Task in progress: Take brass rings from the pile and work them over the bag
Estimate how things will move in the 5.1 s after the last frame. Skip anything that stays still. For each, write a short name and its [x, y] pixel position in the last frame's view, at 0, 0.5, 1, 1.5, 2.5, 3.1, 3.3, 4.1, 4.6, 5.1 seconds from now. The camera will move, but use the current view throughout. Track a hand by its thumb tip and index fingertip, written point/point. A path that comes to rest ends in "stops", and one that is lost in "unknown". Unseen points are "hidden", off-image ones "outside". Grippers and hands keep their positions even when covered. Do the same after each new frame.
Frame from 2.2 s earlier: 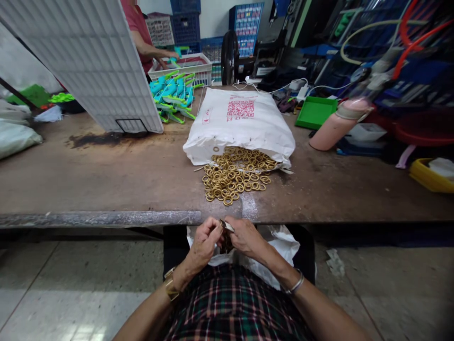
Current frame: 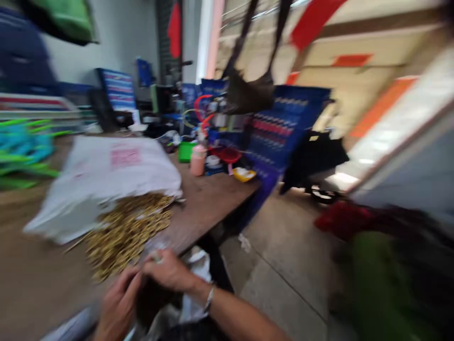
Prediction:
small white-handled trimming blade: [155, 257] [146, 266] [141, 276] [134, 289] [139, 258] [133, 274] [133, 272] [132, 288] [119, 268] [127, 266]
small bunch of brass rings: hidden hidden [119, 300] [116, 305] [101, 328] [110, 308] [112, 302] [110, 310] outside [85, 335]
right hand: [146, 269]/[144, 273] [132, 277]/[139, 287] [133, 280]/[135, 290] [142, 289]/[134, 293] [135, 261]/[135, 261] [119, 279]/[128, 286] [121, 278]/[128, 287] [137, 289]/[131, 292] [121, 270]/[122, 263] [123, 270]/[122, 267]

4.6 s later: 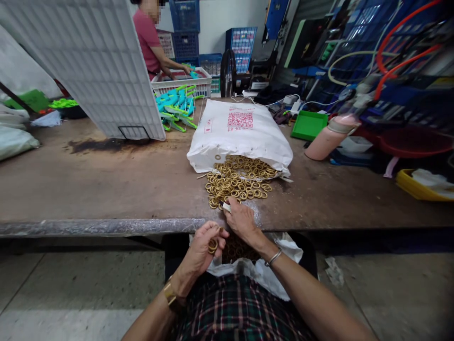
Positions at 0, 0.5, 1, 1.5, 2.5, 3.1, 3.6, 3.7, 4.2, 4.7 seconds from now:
small white-handled trimming blade: [226, 207] [232, 209] [233, 216] [231, 223] [225, 207] [229, 214] [232, 217] stops
small bunch of brass rings: [213, 244] [211, 234] [215, 229] [219, 225] [209, 240] [207, 236] [212, 237] [213, 238] [215, 233] [217, 227]
left hand: [220, 225]/[223, 230] [216, 217]/[216, 219] [224, 219]/[223, 225] [220, 218]/[219, 224] [216, 223]/[217, 224] [213, 223]/[212, 223] [220, 221]/[219, 219] [220, 220]/[220, 221] [220, 220]/[220, 226] [219, 221]/[218, 227]
right hand: [227, 208]/[228, 204] [230, 210]/[228, 207] [224, 215]/[228, 223] [229, 223]/[227, 228] [229, 210]/[228, 208] [229, 215]/[230, 210] [227, 217]/[227, 217] [225, 218]/[225, 219] [222, 216]/[226, 223] [226, 218]/[226, 226]

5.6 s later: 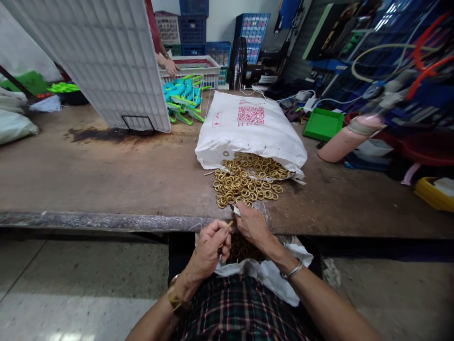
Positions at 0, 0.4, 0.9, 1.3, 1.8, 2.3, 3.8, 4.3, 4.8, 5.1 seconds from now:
small white-handled trimming blade: [236, 210] [222, 206] [252, 205] [254, 212] [250, 216] [248, 219] [218, 197] [216, 194] [223, 200] [236, 213]
small bunch of brass rings: [225, 237] [213, 240] [219, 233] [229, 233] hidden hidden [219, 249] [211, 244] [210, 226] hidden
left hand: [228, 226]/[227, 232] [219, 223]/[220, 225] [227, 219]/[225, 216] [236, 217]/[235, 218] [239, 219]/[239, 226] [239, 219]/[236, 227] [227, 232]/[228, 233] [217, 228]/[216, 233] [213, 213]/[211, 206] [223, 216]/[225, 217]
right hand: [238, 214]/[234, 212] [228, 210]/[226, 206] [241, 203]/[239, 208] [241, 214]/[239, 219] [240, 214]/[243, 224] [242, 218]/[239, 224] [223, 201]/[222, 198] [224, 197]/[222, 195] [221, 204]/[221, 208] [226, 219]/[230, 225]

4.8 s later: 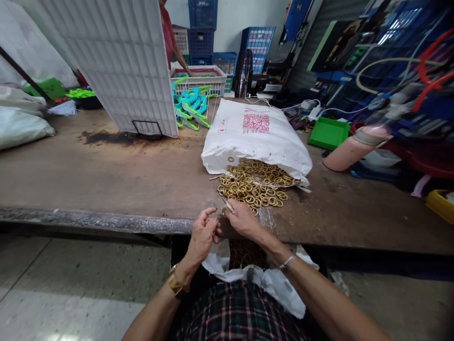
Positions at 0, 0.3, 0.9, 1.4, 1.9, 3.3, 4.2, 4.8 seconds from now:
small white-handled trimming blade: [228, 205] [241, 218] [248, 222] [251, 222] [252, 220] [241, 214] [239, 209] [251, 218]
small bunch of brass rings: [215, 230] hidden hidden hidden [231, 240] [226, 257] [215, 240] [227, 235]
left hand: [219, 217]/[216, 210] [228, 221]/[229, 221] [234, 226]/[232, 232] [239, 228]/[237, 234] [238, 227]/[235, 234] [234, 238]/[231, 246] [222, 223]/[219, 227] [240, 231]/[244, 223]
right hand: [226, 209]/[226, 212] [231, 223]/[235, 230] [237, 223]/[242, 232] [240, 224]/[242, 233] [243, 222]/[242, 231] [247, 219]/[241, 214] [235, 209]/[233, 213] [240, 225]/[239, 224]

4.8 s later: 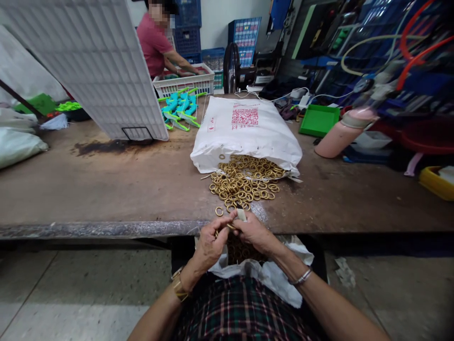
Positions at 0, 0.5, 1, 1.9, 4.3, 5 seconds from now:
small white-handled trimming blade: [241, 214] [242, 214] [238, 216] [232, 226] [213, 212] [219, 212]
small bunch of brass rings: [217, 233] [217, 233] [212, 231] [218, 245] hidden [203, 244]
left hand: [230, 228]/[234, 219] [230, 228]/[235, 231] [227, 224]/[227, 231] [224, 225]/[224, 232] [204, 215]/[205, 222] [207, 224]/[208, 224]
right hand: [231, 221]/[230, 221] [229, 221]/[231, 221] [227, 217]/[232, 228] [232, 228]/[227, 229] [224, 217]/[217, 205] [222, 214]/[218, 211]

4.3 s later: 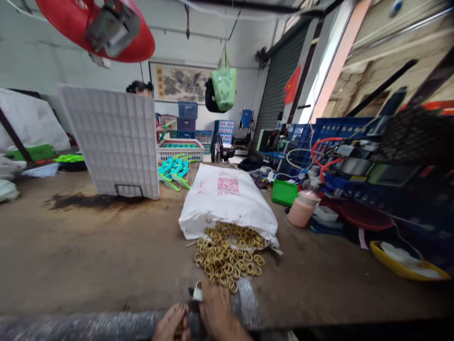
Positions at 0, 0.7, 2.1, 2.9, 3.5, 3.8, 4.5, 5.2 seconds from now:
small white-handled trimming blade: [196, 294] [204, 292] [214, 310] [216, 305] [210, 313] [206, 316] [217, 287] [216, 294]
small bunch of brass rings: hidden outside [186, 330] outside outside [183, 331] outside outside
left hand: [187, 299]/[187, 311] [190, 313]/[191, 313] [200, 318]/[201, 327] [203, 317]/[203, 329] [198, 312]/[197, 324] [199, 317]/[197, 333] [192, 314]/[193, 323] outside
right hand: [209, 301]/[202, 282] [207, 297]/[203, 291] [204, 309]/[212, 324] [205, 306]/[207, 323] [209, 318]/[207, 328] [212, 323]/[205, 318] [219, 290]/[220, 287] [223, 298]/[219, 292]

